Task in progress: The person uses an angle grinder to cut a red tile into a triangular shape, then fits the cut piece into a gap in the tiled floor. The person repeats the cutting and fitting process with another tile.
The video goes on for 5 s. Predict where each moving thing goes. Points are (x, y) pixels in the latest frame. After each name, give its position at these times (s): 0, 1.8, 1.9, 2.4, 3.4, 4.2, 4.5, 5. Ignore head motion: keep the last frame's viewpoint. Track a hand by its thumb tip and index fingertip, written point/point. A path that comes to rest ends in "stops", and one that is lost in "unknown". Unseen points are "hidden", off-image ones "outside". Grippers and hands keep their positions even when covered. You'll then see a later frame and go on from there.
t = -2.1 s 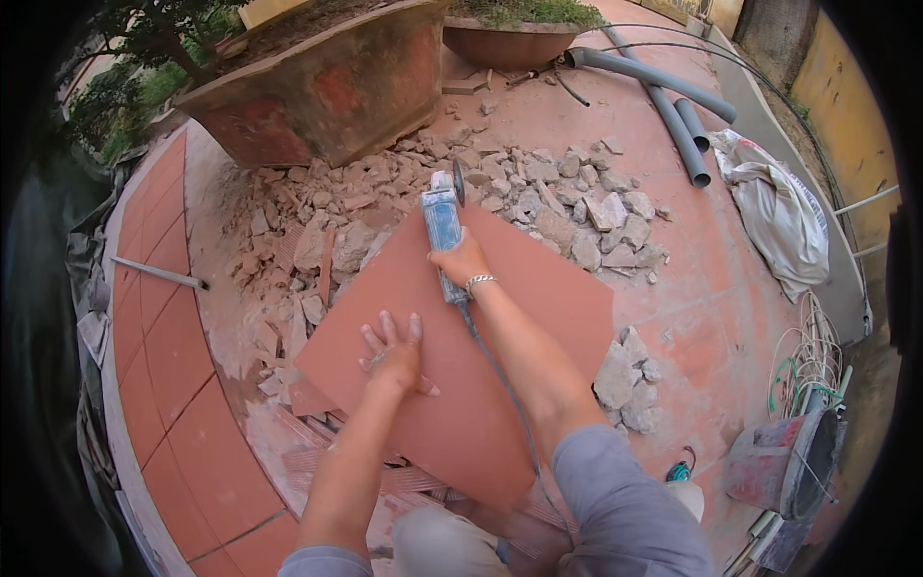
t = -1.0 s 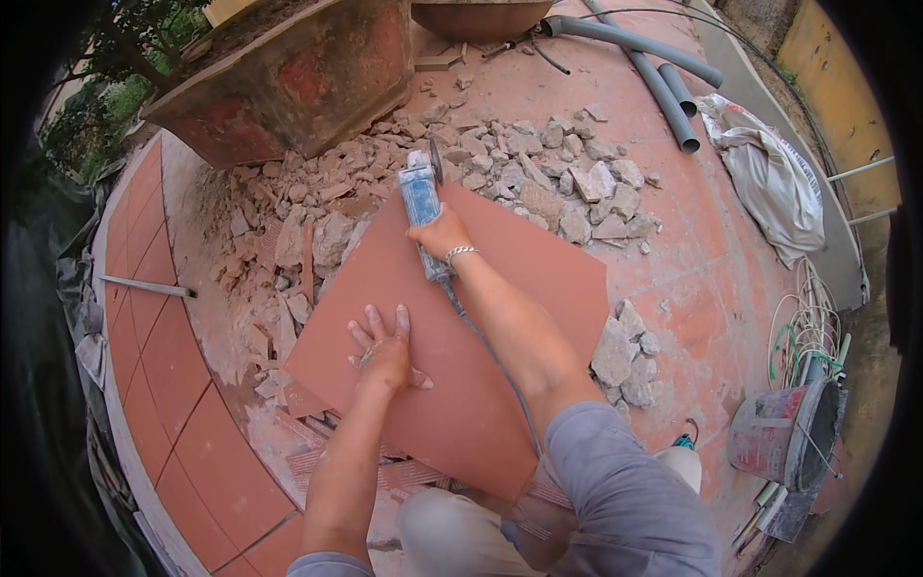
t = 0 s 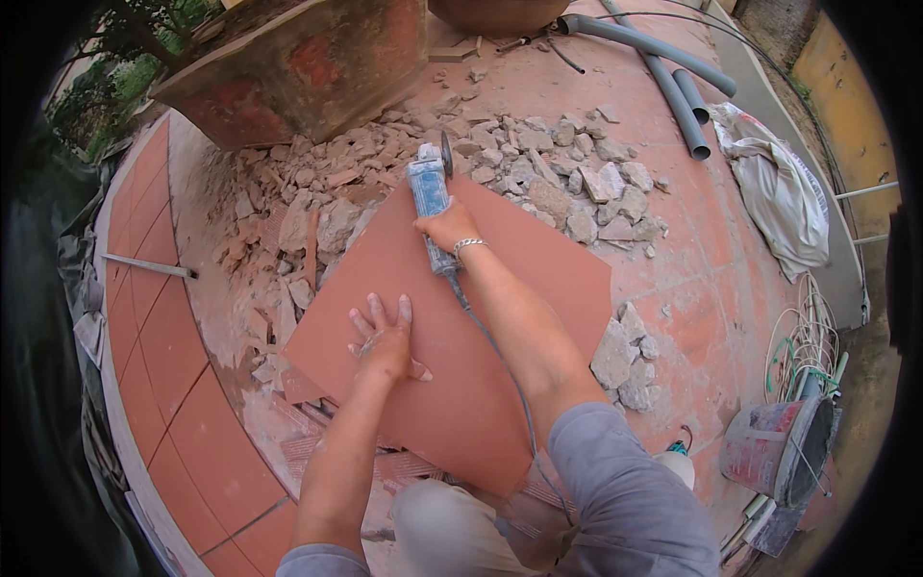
blue angle grinder: (431, 199) (443, 253) (445, 257) (449, 270) (457, 306) (466, 340) (469, 351) (474, 372)
right hand: (417, 223)/(439, 210) (430, 282)/(453, 265) (432, 288)/(456, 270) (436, 302)/(462, 281) (445, 344)/(471, 314) (454, 380)/(480, 344) (457, 392)/(487, 351) (463, 415)/(490, 372)

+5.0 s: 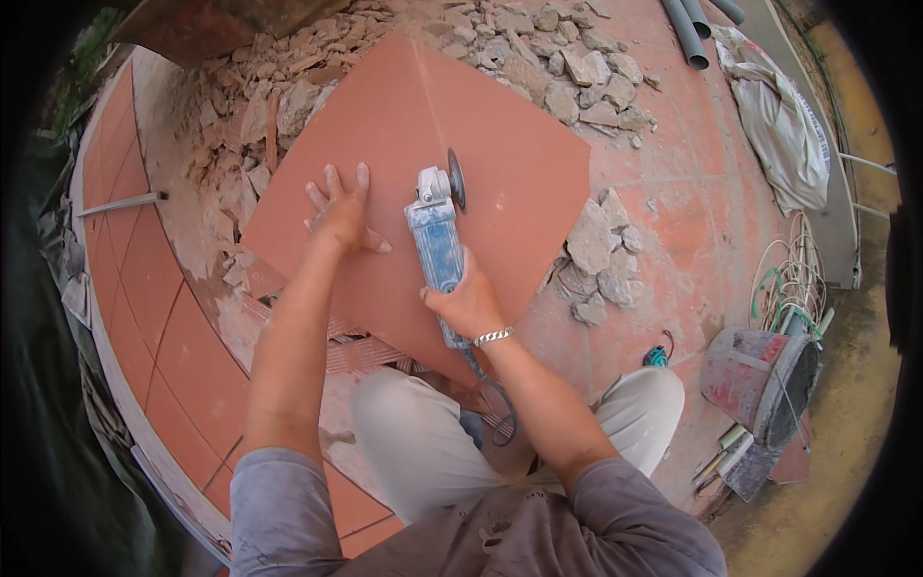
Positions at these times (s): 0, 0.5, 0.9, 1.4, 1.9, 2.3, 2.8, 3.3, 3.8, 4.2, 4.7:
blue angle grinder: (438, 245) (444, 266) (446, 278) (453, 293) (455, 306) (456, 314) (460, 324) (462, 333) (463, 341) stops
right hand: (426, 292)/(457, 247) (431, 314)/(467, 267) (435, 324)/(464, 280) (441, 339)/(470, 292) (444, 353)/(472, 305) (446, 360)/(475, 311) (450, 369)/(475, 322) (453, 378)/(478, 330) (453, 385)/(479, 338) (454, 389)/(479, 344) (455, 392)/(479, 346)

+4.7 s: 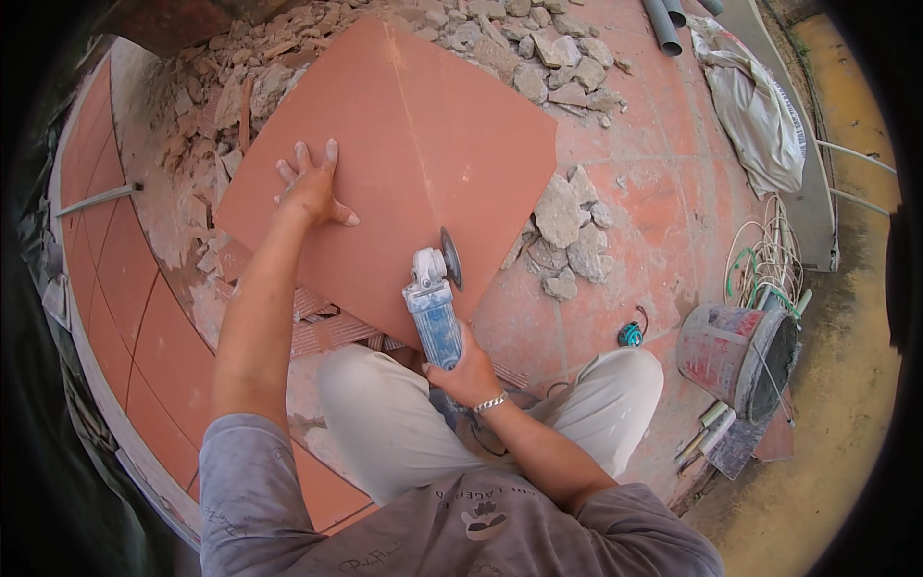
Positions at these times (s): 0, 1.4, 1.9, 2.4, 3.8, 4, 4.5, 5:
blue angle grinder: (436, 320) (368, 60) (367, 50) (367, 51) (375, 54) (377, 50) (376, 58) (373, 61)
right hand: (426, 366)/(449, 320) (357, 94)/(386, 73) (352, 75)/(379, 60) (354, 74)/(376, 58) (357, 71)/(370, 79) (361, 68)/(373, 78) (359, 73)/(376, 79) (359, 82)/(374, 85)

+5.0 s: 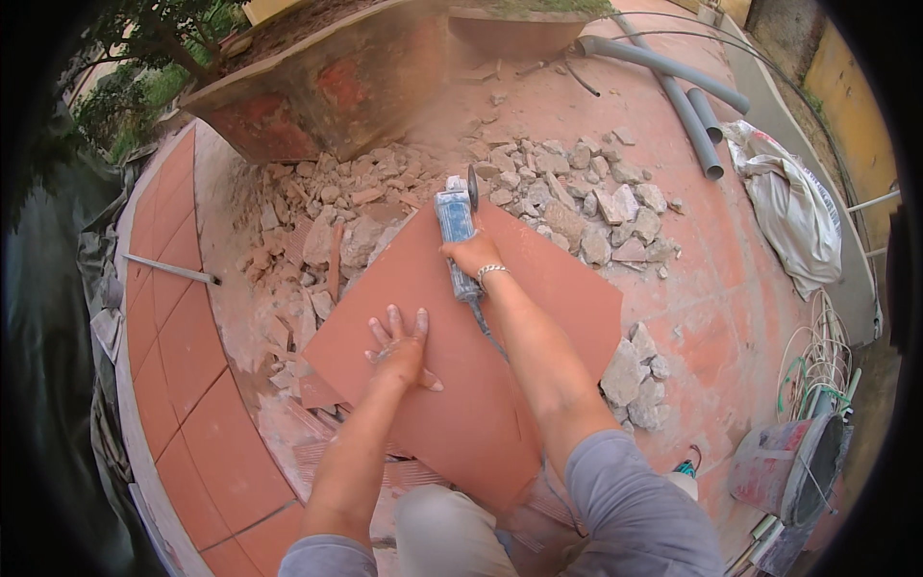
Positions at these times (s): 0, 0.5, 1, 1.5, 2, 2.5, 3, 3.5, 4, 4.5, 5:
blue angle grinder: (457, 229) (458, 237) (461, 241) (462, 245) (464, 255) (465, 262) (465, 267) (467, 276) (469, 285) (470, 293) (472, 305)
right hand: (445, 251)/(458, 252) (446, 260)/(462, 257) (447, 263)/(459, 266) (450, 266)/(460, 271) (451, 278)/(466, 278) (452, 287)/(466, 285) (453, 292)/(469, 289) (455, 302)/(473, 297) (455, 314)/(476, 305) (457, 321)/(477, 311) (459, 335)/(479, 322)

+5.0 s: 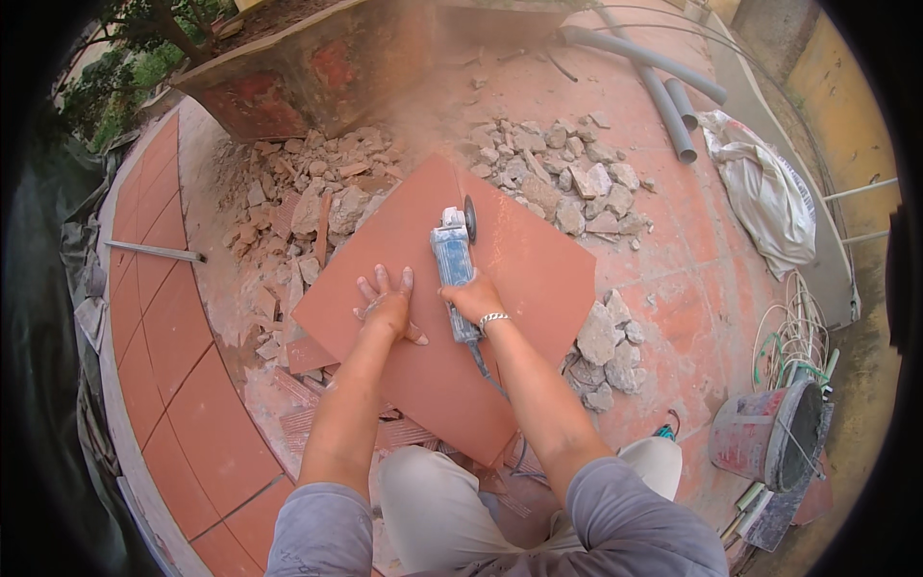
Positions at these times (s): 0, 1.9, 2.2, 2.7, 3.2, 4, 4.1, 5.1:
blue angle grinder: (454, 265) (461, 305) (462, 307) (463, 314) (465, 323) (469, 341) (470, 342) (472, 360)
right hand: (442, 292)/(460, 283) (449, 334)/(468, 318) (450, 337)/(470, 322) (452, 344)/(472, 329) (453, 356)/(473, 339) (457, 375)/(477, 356) (458, 375)/(477, 357) (462, 396)/(481, 375)

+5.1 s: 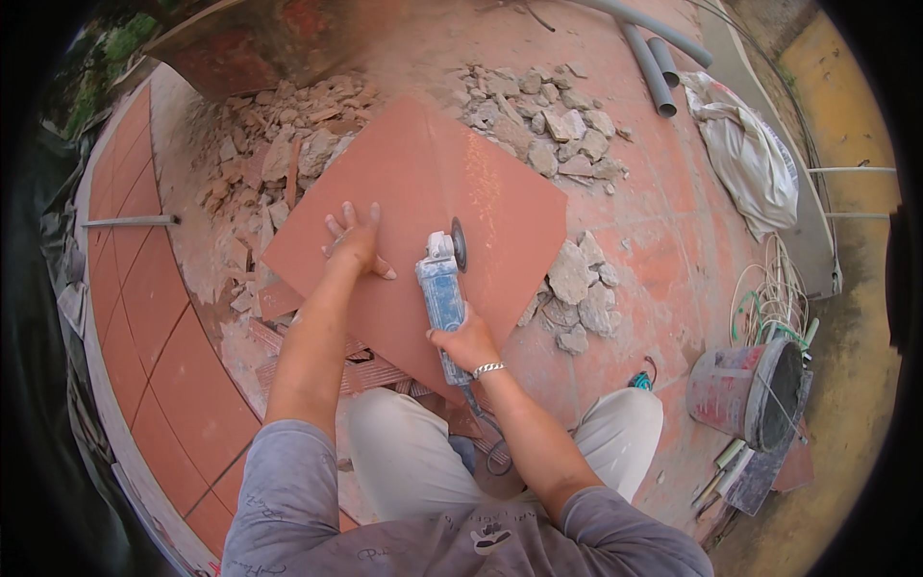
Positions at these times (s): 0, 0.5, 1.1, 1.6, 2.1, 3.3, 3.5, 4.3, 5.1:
blue angle grinder: (441, 296) (443, 303) (446, 317) (447, 330) (451, 344) (459, 363) (482, 359) (583, 341) (544, 304)
right hand: (431, 332)/(451, 311) (432, 338)/(452, 316) (435, 356)/(456, 332) (439, 367)/(461, 338) (442, 382)/(463, 353) (448, 404)/(470, 370) (468, 402)/(493, 364) (559, 384)/(574, 360) (527, 343)/(543, 317)

